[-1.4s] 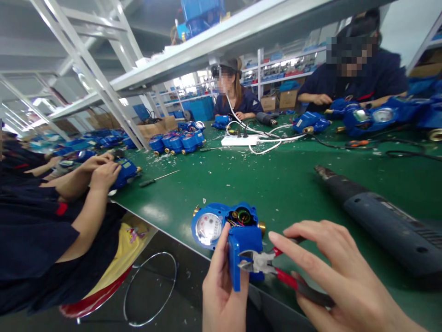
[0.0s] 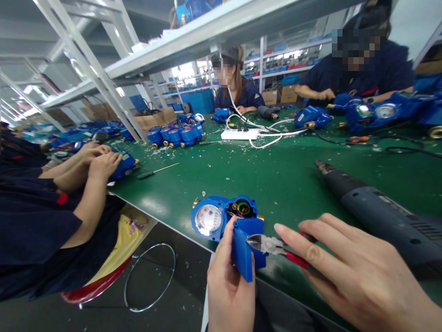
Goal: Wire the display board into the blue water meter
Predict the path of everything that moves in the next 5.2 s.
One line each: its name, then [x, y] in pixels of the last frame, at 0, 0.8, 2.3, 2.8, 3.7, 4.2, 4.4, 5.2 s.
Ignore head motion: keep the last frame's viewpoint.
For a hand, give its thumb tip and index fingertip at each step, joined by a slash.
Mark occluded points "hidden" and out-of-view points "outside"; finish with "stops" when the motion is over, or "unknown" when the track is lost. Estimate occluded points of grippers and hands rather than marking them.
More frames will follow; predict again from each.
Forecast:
red-handled cutting pliers: [287, 249] [296, 276] [295, 283] [293, 283] [290, 275] [289, 265] [289, 265] [267, 249]
display board in blue cover: [247, 244] [257, 248] [254, 242] [253, 241] [255, 243] [252, 243] [252, 243] [252, 249]
left hand: [248, 249]/[233, 222] [259, 276]/[247, 242] [260, 270]/[249, 251] [261, 273]/[249, 251] [254, 276]/[241, 238] [260, 269]/[248, 236] [261, 269]/[249, 235] [265, 280]/[242, 231]
right hand: [303, 247]/[280, 232] [321, 292]/[287, 253] [312, 288]/[287, 256] [309, 290]/[285, 256] [309, 280]/[282, 246] [304, 262]/[279, 237] [302, 260]/[279, 240] [268, 254]/[254, 250]

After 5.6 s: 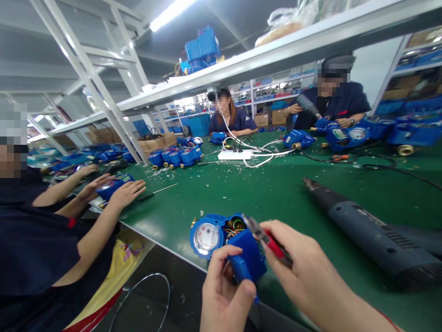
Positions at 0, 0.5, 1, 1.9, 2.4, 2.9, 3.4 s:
red-handled cutting pliers: [268, 241] [261, 249] [264, 248] [267, 266] [267, 267] [289, 224] [292, 239]
display board in blue cover: [247, 257] [242, 256] [243, 256] [239, 260] [240, 260] [227, 261] [222, 263]
left hand: [250, 278]/[240, 253] [238, 270]/[231, 239] [245, 280]/[234, 245] [250, 289]/[217, 236] [252, 290]/[219, 235] [213, 274]/[215, 257] [193, 253]/[206, 269]
right hand: [268, 246]/[256, 246] [274, 246]/[250, 223] [268, 239]/[252, 226] [272, 258]/[253, 238] [275, 257]/[259, 245] [284, 231]/[281, 220] [289, 243]/[288, 232]

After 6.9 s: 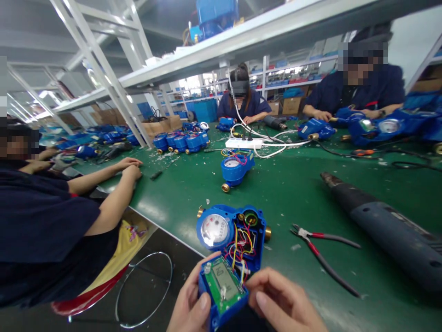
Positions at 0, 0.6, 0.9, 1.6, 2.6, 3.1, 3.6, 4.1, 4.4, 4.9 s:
display board in blue cover: [223, 287] [236, 292] [258, 277] [251, 282] [264, 304] [266, 286] [278, 308] [255, 322] [244, 312] [243, 314]
blue water meter body: [232, 231] [235, 231] [237, 226] [235, 225] [233, 238] [249, 231] [247, 235] [247, 240] [248, 241] [252, 244]
left hand: [201, 283]/[209, 254] [236, 307]/[220, 255] [254, 286]/[236, 252] [246, 294]/[237, 251] [262, 314]/[251, 264] [269, 302]/[256, 253] [277, 331]/[266, 269] [235, 307]/[259, 279] [229, 284]/[250, 295] [231, 283]/[246, 303]
right hand: [254, 294]/[247, 296] [262, 257]/[256, 251] [273, 245]/[264, 246] [252, 249]/[259, 265] [287, 266]/[282, 269] [292, 239]/[289, 240] [297, 240]/[286, 243] [272, 277]/[266, 264] [292, 268]/[286, 271] [294, 296]/[281, 268]

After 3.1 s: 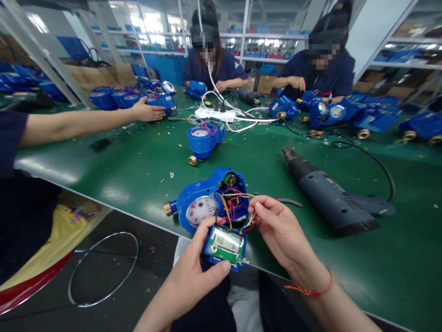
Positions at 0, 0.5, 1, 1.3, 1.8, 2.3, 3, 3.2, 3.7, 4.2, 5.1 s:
display board in blue cover: [226, 247] [234, 263] [211, 281] [201, 275] [200, 277] [211, 280] [214, 286] [196, 283] [216, 284] [239, 271] [237, 262]
blue water meter body: [213, 200] [211, 205] [210, 210] stops
left hand: [227, 259]/[219, 220] [231, 282]/[227, 233] [192, 272]/[218, 243] [187, 253]/[208, 259] [190, 251]/[204, 267] [202, 261]/[226, 255] [196, 272]/[219, 257] [190, 260]/[225, 258] [203, 259]/[222, 247] [232, 267]/[227, 237] [238, 258]/[230, 233]
right hand: [253, 204]/[249, 206] [257, 205]/[247, 208] [232, 239]/[227, 229] [250, 229]/[244, 232] [249, 250]/[240, 230] [262, 230]/[253, 234] [267, 240]/[262, 240] [262, 236]/[258, 236] [250, 228]/[251, 238] [261, 237]/[262, 252] [258, 221]/[258, 231]

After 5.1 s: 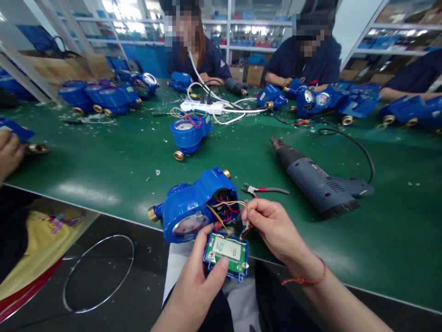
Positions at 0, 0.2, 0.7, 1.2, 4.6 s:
display board in blue cover: [227, 253] [225, 248] [222, 254] [222, 256] [221, 244]
left hand: [226, 250]/[220, 225] [225, 243]/[218, 221] [221, 251]/[216, 227] [223, 251]/[215, 229] [232, 258]/[215, 220]
right hand: [243, 211]/[245, 221] [244, 205]/[243, 214] [243, 216]/[247, 223] [299, 197]/[293, 196] unknown

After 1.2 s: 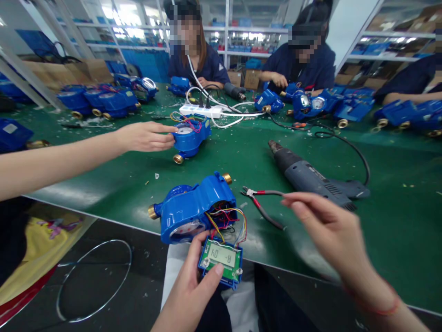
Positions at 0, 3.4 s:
display board in blue cover: [222, 259] [221, 248]
left hand: [222, 254]/[214, 232] [231, 261]/[214, 223]

